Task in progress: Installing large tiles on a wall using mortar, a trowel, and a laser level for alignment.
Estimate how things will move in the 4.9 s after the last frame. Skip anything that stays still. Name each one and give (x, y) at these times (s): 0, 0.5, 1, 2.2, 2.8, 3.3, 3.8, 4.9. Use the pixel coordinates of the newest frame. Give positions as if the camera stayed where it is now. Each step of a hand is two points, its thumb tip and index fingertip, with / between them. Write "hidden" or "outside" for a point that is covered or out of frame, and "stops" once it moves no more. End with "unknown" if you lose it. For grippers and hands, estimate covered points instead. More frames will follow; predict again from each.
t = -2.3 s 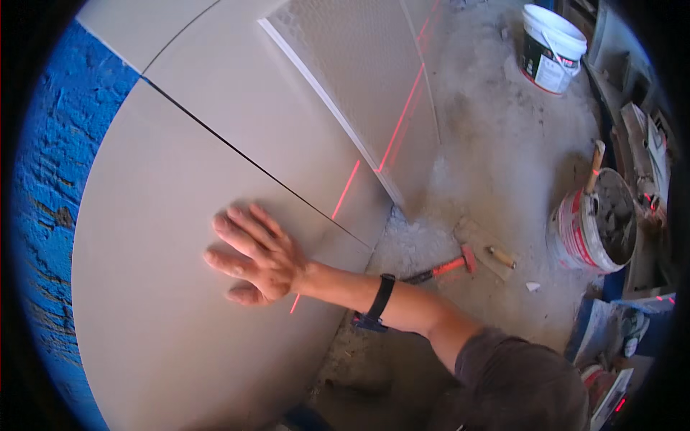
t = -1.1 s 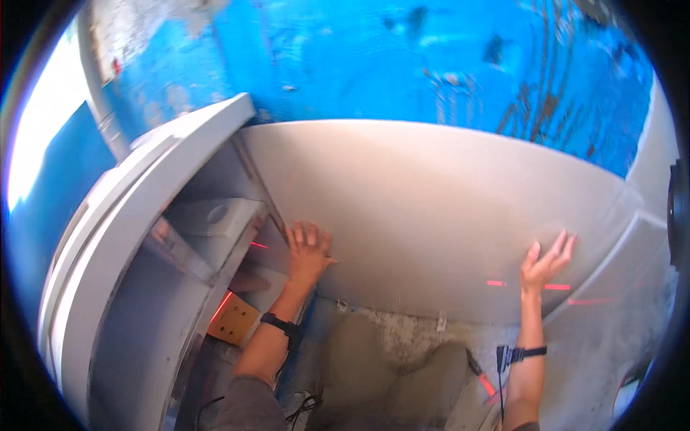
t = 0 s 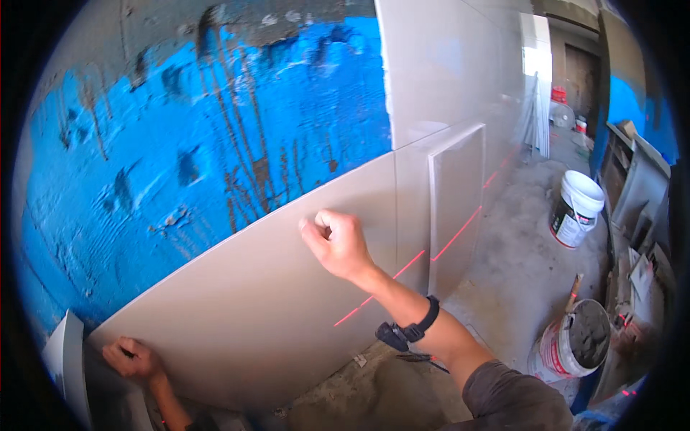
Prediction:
large beige wall tile: (275, 307) (296, 292) (299, 284) (297, 266) (293, 265) (295, 263) (293, 262) (288, 283)
left hand: (117, 339)/(124, 346) (115, 338)/(122, 348) (111, 335)/(116, 341) (100, 332)/(99, 334) (100, 333)/(104, 338) (100, 335)/(103, 340) (92, 336)/(90, 336) (304, 345)/(299, 352)
right hand: (308, 220)/(327, 239) (341, 206)/(350, 218) (361, 211)/(391, 178) (360, 302)/(388, 282) (370, 302)/(394, 282) (394, 270)/(397, 283) (391, 279)/(390, 287) (356, 327)/(368, 326)

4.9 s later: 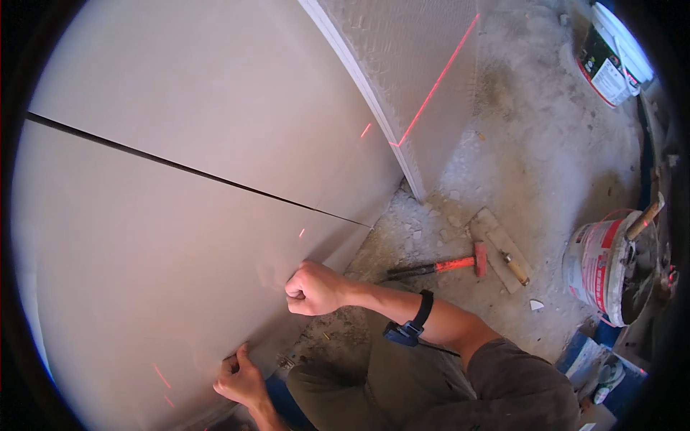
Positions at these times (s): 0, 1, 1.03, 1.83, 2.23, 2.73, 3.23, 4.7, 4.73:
large beige wall tile: (172, 286) (171, 281) (171, 283) (159, 301) (163, 260) (166, 272) (158, 285) outside outside
left hand: (241, 346)/(239, 356) (239, 338)/(248, 351) (239, 338)/(248, 350) (160, 382)/(128, 400) (235, 388)/(206, 385) (326, 426)/(305, 419) (331, 430)/(308, 422) unknown
right hand: (294, 298)/(311, 291) (251, 310)/(281, 307) (252, 306)/(281, 304) (183, 320)/(145, 281) (360, 235)/(365, 227) (366, 229)/(372, 223) (361, 231)/(361, 235) (273, 395)/(272, 390) (267, 398)/(267, 393)

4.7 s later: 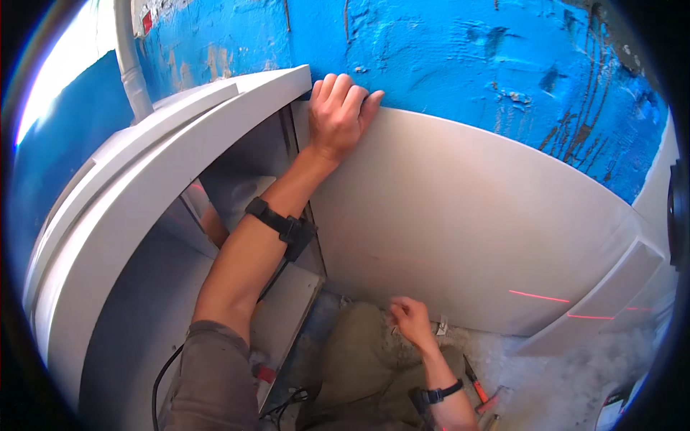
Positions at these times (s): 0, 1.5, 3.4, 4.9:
large beige wall tile: (453, 221) (425, 206) (428, 214) (468, 222)
left hand: (378, 93)/(361, 100) (374, 73)/(360, 99) (368, 75)/(354, 102) (372, 260)/(354, 256)
right hand: (394, 306)/(391, 303) (327, 252)/(332, 256) (326, 251)/(333, 262) (515, 293)/(521, 309)

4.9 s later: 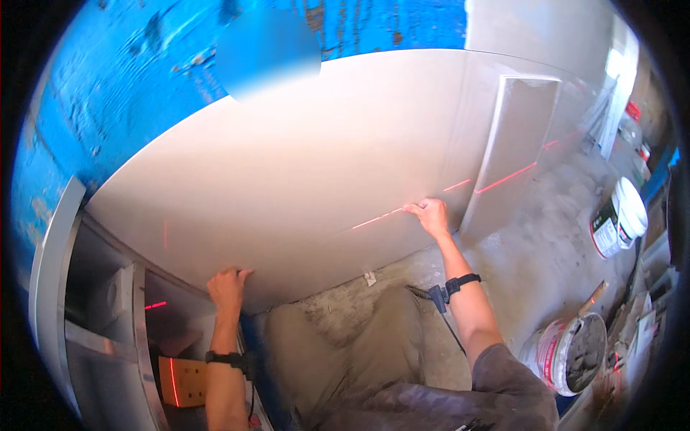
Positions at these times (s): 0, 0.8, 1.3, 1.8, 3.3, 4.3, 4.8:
large beige wall tile: (307, 178) (314, 168) (313, 155) (326, 146) (389, 153) (356, 152) (352, 159)
left hand: (249, 270)/(234, 276) (215, 286)/(206, 282) (314, 241)/(298, 249) (312, 243)/(293, 250) (375, 146)/(367, 111) (371, 192)/(354, 158) (351, 227)/(345, 199)
right hand: (404, 207)/(423, 215) (432, 194)/(426, 205) (386, 216)/(394, 230) (363, 222)/(380, 229) (422, 111)/(457, 90) (384, 177)/(403, 154) (386, 215)/(395, 231)

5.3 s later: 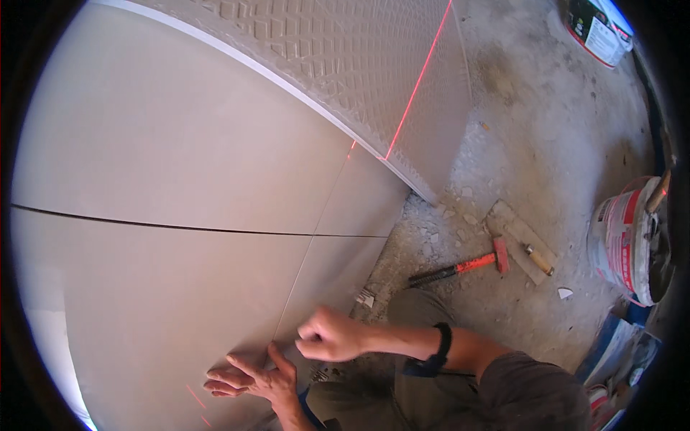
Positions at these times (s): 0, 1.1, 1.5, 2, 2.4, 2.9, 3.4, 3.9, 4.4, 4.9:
large beige wall tile: (194, 323) (198, 321) (197, 321) (197, 317) (199, 319) (191, 321) (188, 315) (193, 330) (208, 342) (210, 338)
right hand: (299, 348)/(326, 345) (287, 300)/(302, 307) (322, 232)/(323, 242) (316, 232)/(321, 240) (311, 235)/(318, 241) (321, 231)/(330, 232) (322, 232)/(325, 230) (309, 234)/(336, 246) (311, 231)/(336, 250) (329, 233)/(347, 242)

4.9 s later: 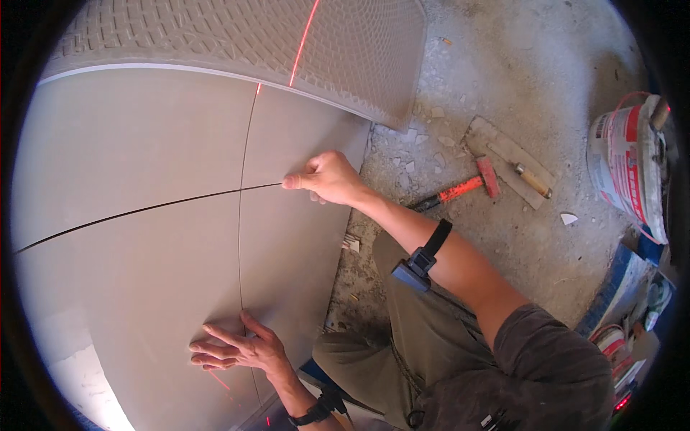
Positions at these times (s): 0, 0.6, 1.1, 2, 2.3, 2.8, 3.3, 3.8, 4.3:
large beige wall tile: (189, 318) (157, 322) (162, 322) (137, 407) (139, 400) (147, 401) (142, 399) (145, 397) (148, 386)
left hand: (240, 314)/(204, 325) (203, 365)/(170, 387) (235, 319)/(188, 312) (132, 355)/(97, 370) unknown
right hand: (282, 185)/(307, 190) (322, 178)/(335, 181) (293, 176)/(311, 181) (66, 374)/(78, 385) (46, 317)/(64, 315) unknown

